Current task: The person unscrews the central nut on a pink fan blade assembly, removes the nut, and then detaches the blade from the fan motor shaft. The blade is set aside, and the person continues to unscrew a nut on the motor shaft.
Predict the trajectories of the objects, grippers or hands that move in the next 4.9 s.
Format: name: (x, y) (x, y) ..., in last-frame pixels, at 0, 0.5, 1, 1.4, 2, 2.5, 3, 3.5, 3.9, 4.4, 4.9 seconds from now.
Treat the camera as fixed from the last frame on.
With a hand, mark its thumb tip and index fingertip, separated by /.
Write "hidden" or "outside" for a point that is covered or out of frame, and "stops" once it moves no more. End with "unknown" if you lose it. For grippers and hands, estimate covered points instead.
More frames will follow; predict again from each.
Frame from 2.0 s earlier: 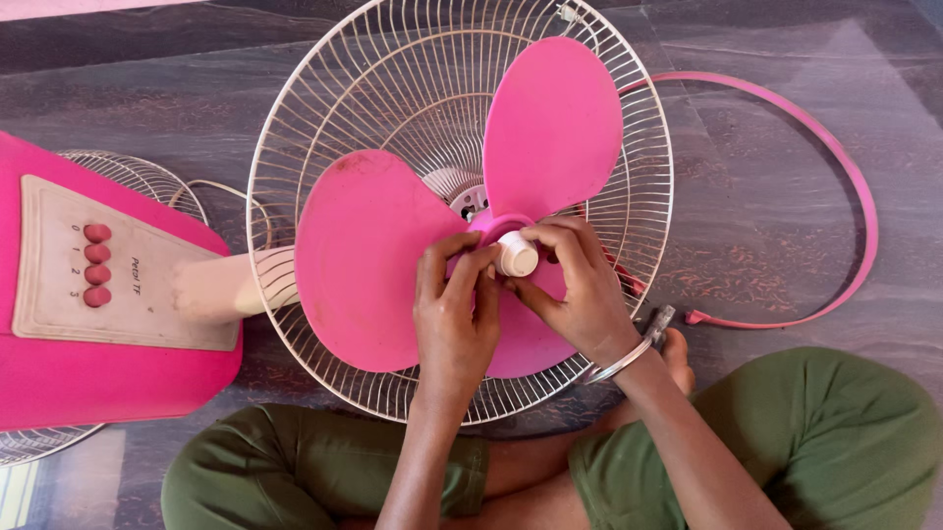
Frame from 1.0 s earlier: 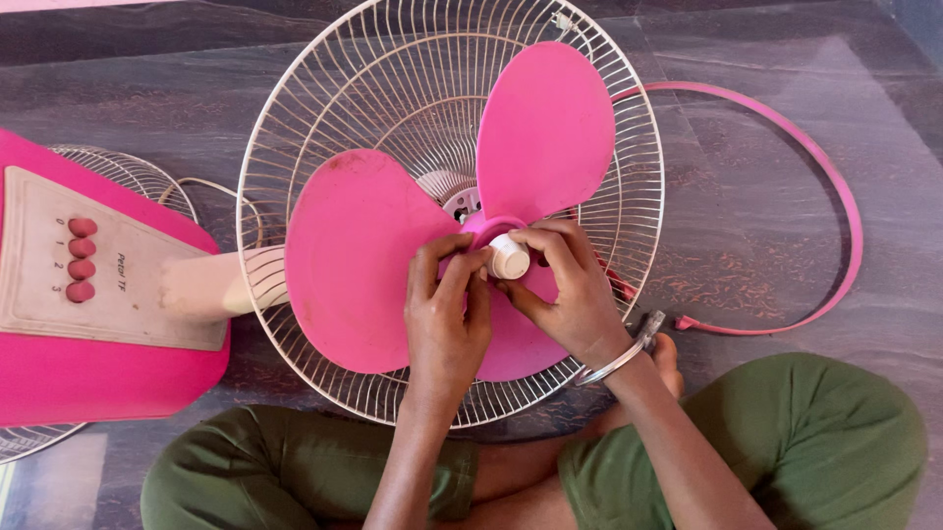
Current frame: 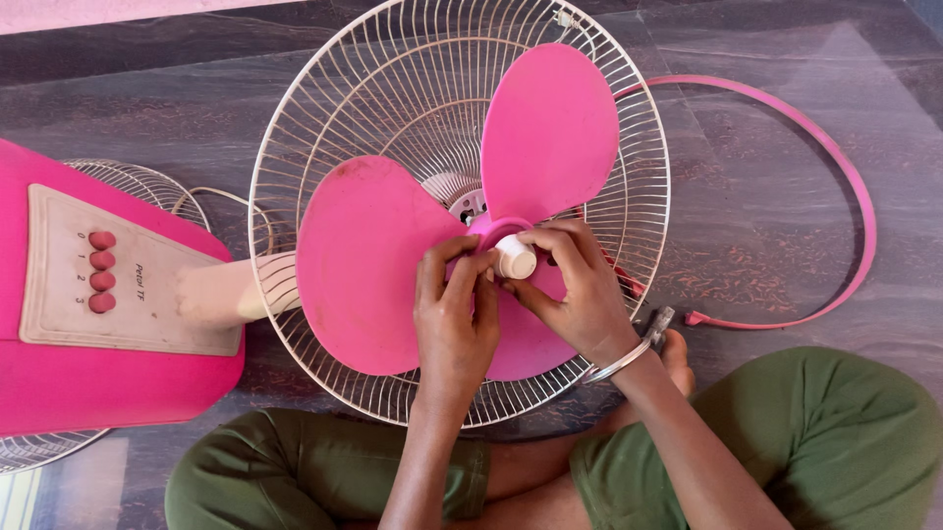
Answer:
left hand: (485, 278)/(491, 254) (488, 279)/(493, 245) (486, 282)/(498, 239) (494, 274)/(491, 255) (492, 275)/(494, 256) (490, 275)/(490, 255) (492, 277)/(495, 245) (490, 279)/(494, 243) (490, 280)/(497, 244) (489, 279)/(491, 227) (492, 281)/(490, 234)

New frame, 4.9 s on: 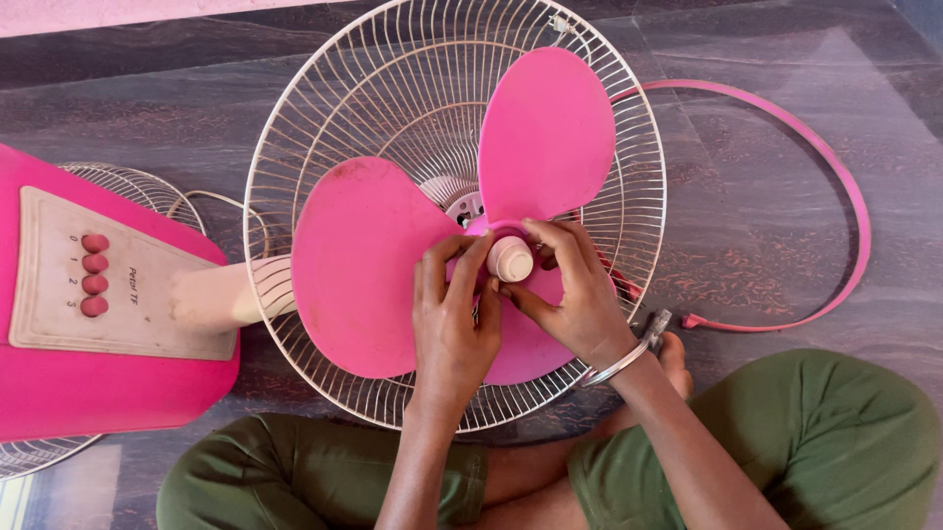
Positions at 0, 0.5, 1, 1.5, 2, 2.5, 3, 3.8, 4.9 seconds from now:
right hand: (511, 292)/(527, 222) (499, 289)/(525, 243) (509, 287)/(521, 235) (514, 287)/(523, 234) (517, 290)/(515, 231) (519, 287)/(512, 232) (521, 287)/(516, 231) (512, 279)/(522, 229) (504, 280)/(519, 224)

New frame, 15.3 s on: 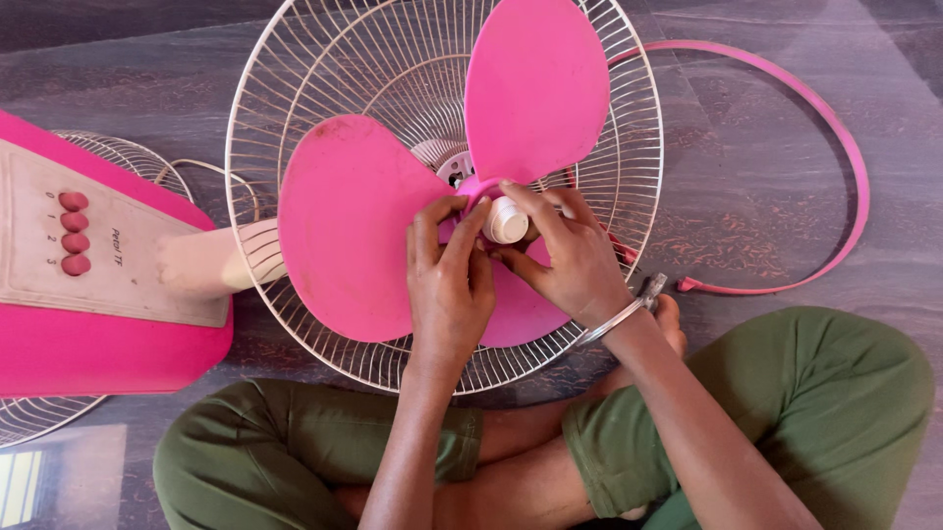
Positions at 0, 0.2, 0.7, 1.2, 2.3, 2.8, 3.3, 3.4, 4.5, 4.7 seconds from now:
white plastic blade nut: (505, 221) (508, 221) (509, 222) (510, 221) (511, 225) (531, 216) (577, 217) (599, 215) (797, 270) (808, 268)
left hand: (472, 250)/(484, 199) (474, 252)/(486, 200) (475, 255)/(487, 201) (475, 253)/(487, 200) (477, 253)/(489, 201) (480, 248)/(483, 203) (578, 243)/(562, 199) (598, 240)/(583, 194) (781, 279)/(786, 257) (789, 277)/(793, 258)
right hand: (505, 259)/(510, 186) (510, 254)/(508, 192) (508, 252)/(511, 195) (507, 253)/(511, 193) (509, 251)/(511, 190) (518, 249)/(534, 182) (576, 254)/(568, 184) (596, 252)/(590, 182) (786, 294)/(799, 255) (795, 294)/(808, 256)

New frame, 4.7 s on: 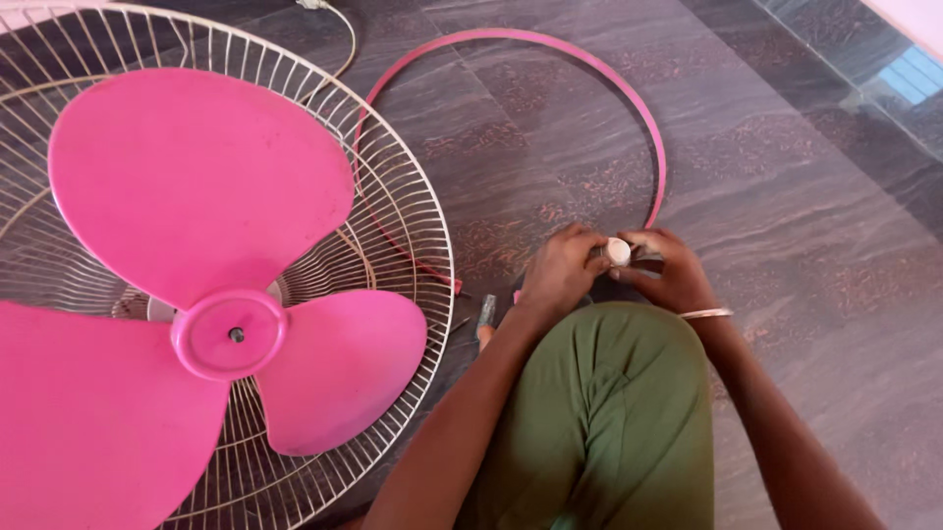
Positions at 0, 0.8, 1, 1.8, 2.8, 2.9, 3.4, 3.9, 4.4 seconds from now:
white plastic blade nut: (617, 252) (613, 244) (585, 253) stops
pink fan blade assembly: (233, 334) (233, 334) (233, 334) (215, 316) (238, 304) (241, 303) (234, 305) (230, 303) (226, 308)
left hand: (605, 263)/(605, 243) (594, 244)/(604, 231) (558, 226)/(570, 211) (242, 346)/(232, 331) (243, 316)/(221, 327) (244, 312)/(219, 323) (231, 311)/(218, 317) (225, 308)/(215, 316) (223, 311)/(214, 318)
right hand: (616, 275)/(618, 238) (624, 245)/(628, 220) (583, 223)/(575, 199) (295, 290)/(297, 257) (296, 275)/(298, 256) (297, 277)/(302, 260) (288, 271)/(293, 252) (287, 269)/(295, 252) (266, 302)/(293, 266)

